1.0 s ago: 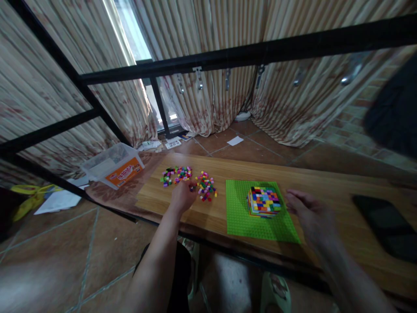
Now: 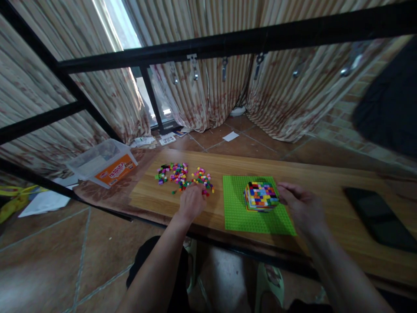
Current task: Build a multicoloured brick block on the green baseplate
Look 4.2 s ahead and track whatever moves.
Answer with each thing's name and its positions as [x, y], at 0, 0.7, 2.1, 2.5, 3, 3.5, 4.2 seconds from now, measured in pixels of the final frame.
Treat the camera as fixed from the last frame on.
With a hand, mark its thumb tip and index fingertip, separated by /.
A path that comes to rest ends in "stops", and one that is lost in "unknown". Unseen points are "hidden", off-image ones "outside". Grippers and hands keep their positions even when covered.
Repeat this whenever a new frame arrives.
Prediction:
small pink brick: hidden [241, 194] [250, 196] [249, 195] [254, 196] [259, 197] [260, 199]
small red brick: hidden [257, 193] [268, 198] [269, 198] [269, 197] [268, 196] [285, 195]
left hand: [203, 194]/[205, 193] [241, 197]/[239, 196] [251, 197]/[252, 196] [250, 197]/[251, 197] [250, 198]/[251, 199] [261, 202]/[260, 198] [265, 202]/[258, 197]
right hand: [277, 188]/[276, 185] [260, 195]/[257, 191] [269, 198]/[267, 199] [271, 200]/[267, 203] [271, 202]/[266, 203] [272, 198]/[267, 197] [283, 197]/[282, 197]

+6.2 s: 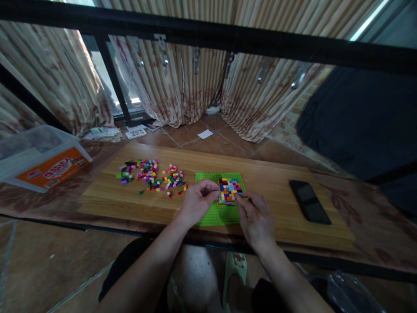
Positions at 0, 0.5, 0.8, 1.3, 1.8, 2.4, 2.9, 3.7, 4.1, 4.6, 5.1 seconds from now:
left hand: [219, 194]/[218, 192] [224, 197]/[226, 192] [231, 197]/[229, 187] [228, 191]/[227, 186] [227, 201]/[232, 196] [231, 207]/[234, 198] [231, 208]/[234, 198] [195, 189]/[197, 186] [192, 193]/[194, 189] [168, 189]/[174, 186] [164, 185]/[144, 176]
right hand: [239, 203]/[233, 197] [252, 195]/[248, 188] [240, 196]/[234, 190] [238, 195]/[232, 193] [235, 194]/[229, 191] [240, 189]/[240, 184] [233, 191]/[235, 183] [234, 190]/[240, 181] [222, 198]/[222, 187] [224, 195]/[227, 184] [226, 194]/[228, 184]

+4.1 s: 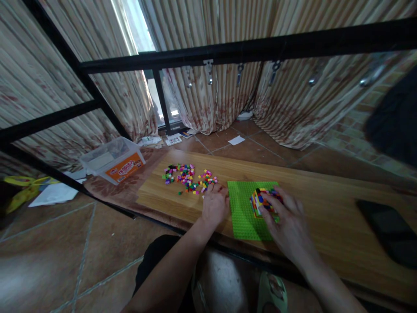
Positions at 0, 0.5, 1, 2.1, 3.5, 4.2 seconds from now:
left hand: [227, 198]/[228, 194] [204, 191]/[209, 189] [201, 187]/[184, 177] [202, 183]/[199, 182] [204, 182]/[200, 183] [198, 181]/[198, 182]

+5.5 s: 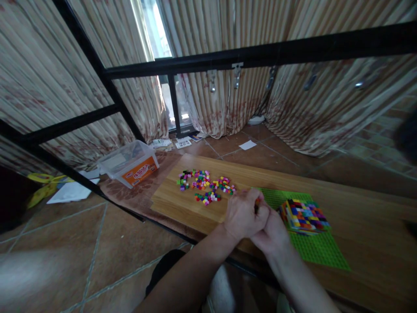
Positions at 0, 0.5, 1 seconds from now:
handful of small coloured bricks: [257, 209] [255, 209] [240, 220]
left hand: [262, 207]/[264, 204] [264, 204]/[260, 211] [238, 182]/[242, 186]
right hand: [255, 199]/[252, 198] [251, 203]/[251, 204] [238, 208]/[240, 204]

